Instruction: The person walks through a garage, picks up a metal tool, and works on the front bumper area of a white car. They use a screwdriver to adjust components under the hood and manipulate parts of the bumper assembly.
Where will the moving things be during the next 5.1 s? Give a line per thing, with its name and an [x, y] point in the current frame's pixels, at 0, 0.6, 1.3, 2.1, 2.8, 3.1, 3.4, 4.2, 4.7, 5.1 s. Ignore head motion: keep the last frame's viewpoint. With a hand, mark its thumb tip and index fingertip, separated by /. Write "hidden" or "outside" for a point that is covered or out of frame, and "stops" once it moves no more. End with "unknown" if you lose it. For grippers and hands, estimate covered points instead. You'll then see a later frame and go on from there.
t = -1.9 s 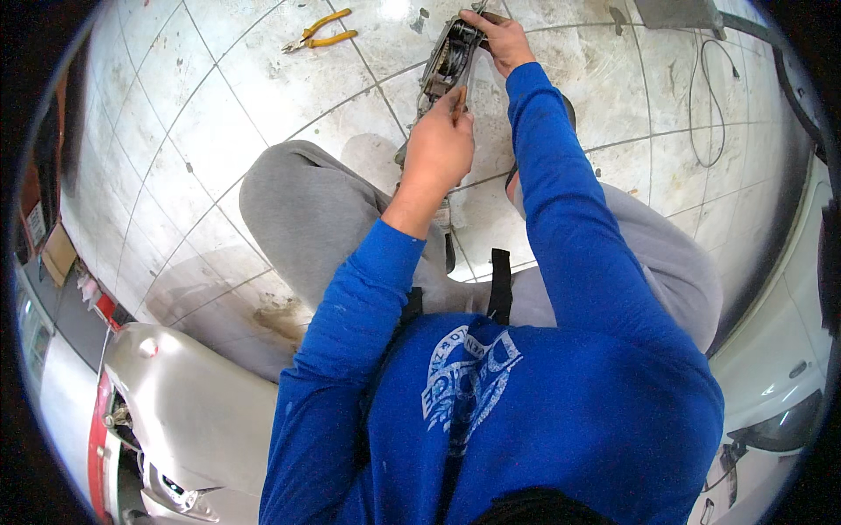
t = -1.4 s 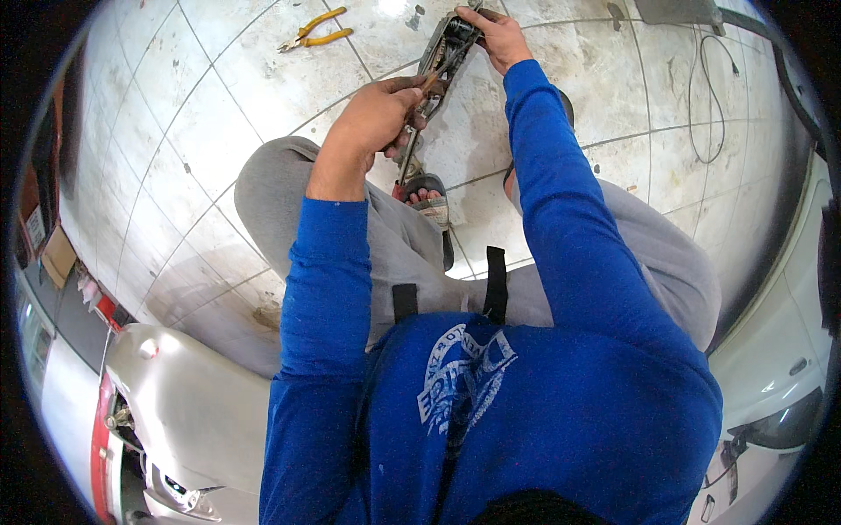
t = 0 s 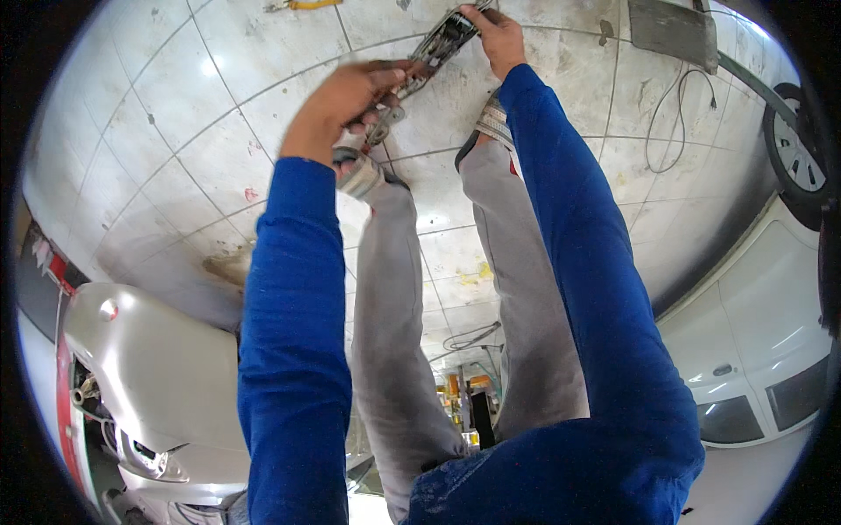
metal ratchet cable puller: [436, 52] [422, 48] [417, 48] [415, 54] [413, 51] [414, 51] [413, 50] [415, 59] [414, 56] [406, 55]
orange-handled screwdriver: [409, 71] [433, 78] [449, 67] [432, 69] [458, 76] [468, 74] [458, 78] [431, 76] [441, 83] [450, 81]
left hand: [407, 74]/[409, 70] [431, 89]/[431, 84] [450, 79]/[445, 70] [428, 81]/[427, 78] [468, 89]/[454, 79] [471, 85]/[486, 96] [462, 87]/[463, 97] [432, 87]/[433, 81] [442, 93]/[436, 85] [449, 96]/[441, 86]
right hand: [463, 9]/[467, 11] [469, 2]/[470, 5] [465, 2]/outside outside outside outside [462, 2]/outside outside outside outside

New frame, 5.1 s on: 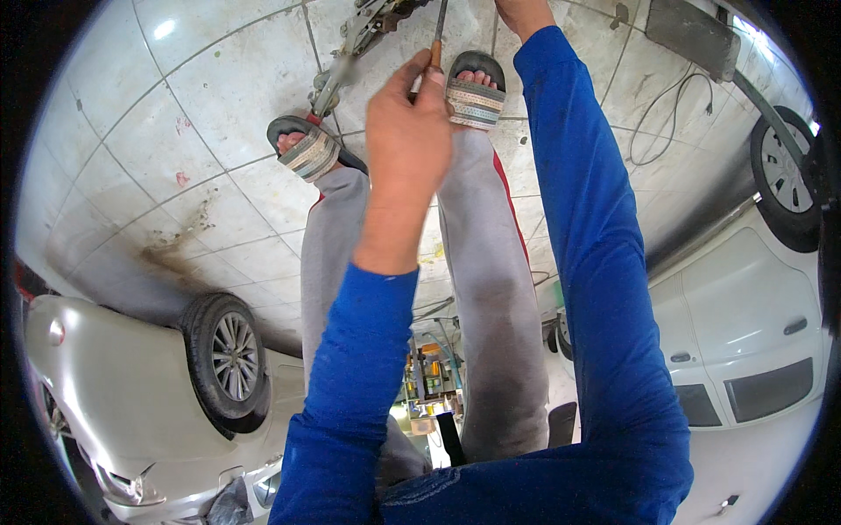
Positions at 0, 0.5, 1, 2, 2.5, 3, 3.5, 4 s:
metal ratchet cable puller: [377, 14] [393, 9] [400, 4] [417, 9] [419, 26] [455, 24] [464, 22] [441, 28]
orange-handled screwdriver: [436, 54] [435, 54] [471, 77] [450, 63] [471, 67] [454, 74] [434, 61] [445, 70]
left hand: [434, 74]/[423, 58] [430, 74]/[419, 66] [478, 100]/[456, 73] [448, 86]/[443, 74] [471, 91]/[460, 74] [445, 91]/[449, 82] [424, 79]/[420, 68] [454, 85]/[444, 72]

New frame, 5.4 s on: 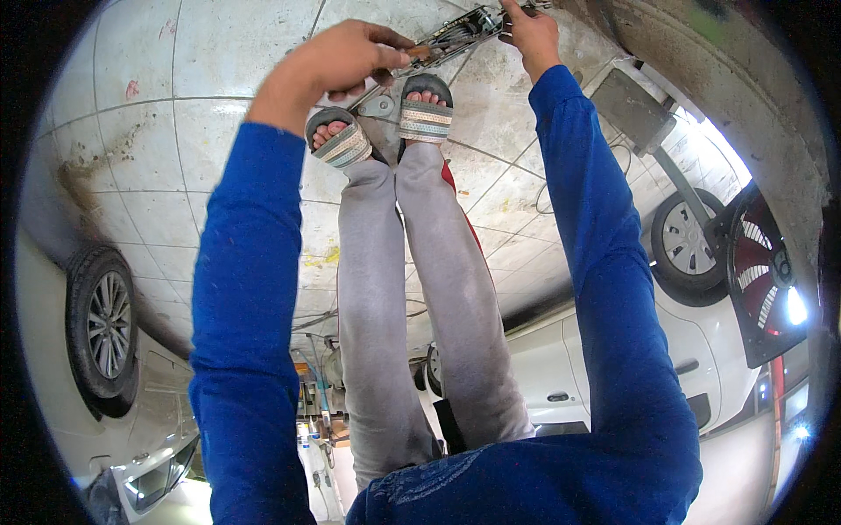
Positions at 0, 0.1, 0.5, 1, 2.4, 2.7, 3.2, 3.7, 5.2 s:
orange-handled screwdriver: [419, 51] [411, 49] [386, 36] [408, 8] [449, 79] [401, 35] [422, 19] [460, 64] [478, 52]
left hand: [409, 61]/[408, 52] [402, 54]/[404, 46] [365, 31]/[373, 31] outside/[394, 2] [444, 98]/[444, 92] [388, 38]/[392, 38] [407, 15]/[409, 17] [450, 87]/[453, 75] [452, 74]/[452, 70]
right hand: outside/[507, 17] outside/[504, 17] [509, 2]/[511, 17] [509, 9]/[512, 18] [508, 7]/[511, 19] [507, 5]/[509, 18] [509, 9]/[513, 18] [517, 25]/[517, 35] [518, 26]/[526, 34]

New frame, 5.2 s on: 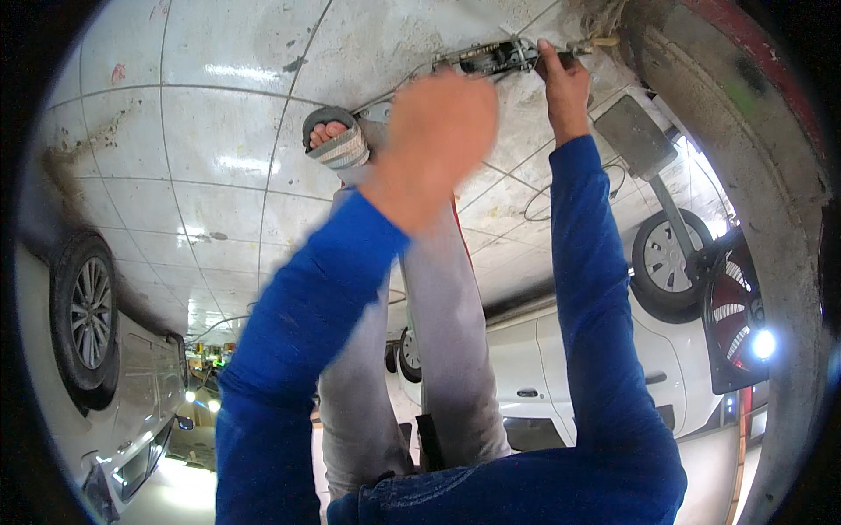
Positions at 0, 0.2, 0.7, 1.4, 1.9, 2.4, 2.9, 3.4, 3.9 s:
metal ratchet cable puller: [480, 59] [476, 59] [473, 54] [466, 47] [472, 61] stops
orange-handled screwdriver: [497, 79] [499, 75] [490, 46] [475, 5] [484, 99] [496, 107] [510, 119] stops
left hand: [467, 101]/[466, 93] [477, 105]/[478, 90] outside outside [469, 135]/[472, 105] [485, 125]/[484, 105] [512, 167]/[504, 133] [516, 159]/[500, 124] [516, 152]/[496, 112]
right hand: [537, 45]/[542, 52] [538, 39]/[545, 51] [530, 29]/[536, 47] [516, 14]/[526, 24] [534, 39]/[540, 41] [540, 51]/[548, 51] [540, 53]/[546, 52] [538, 54]/[542, 53] [538, 50]/[549, 50]

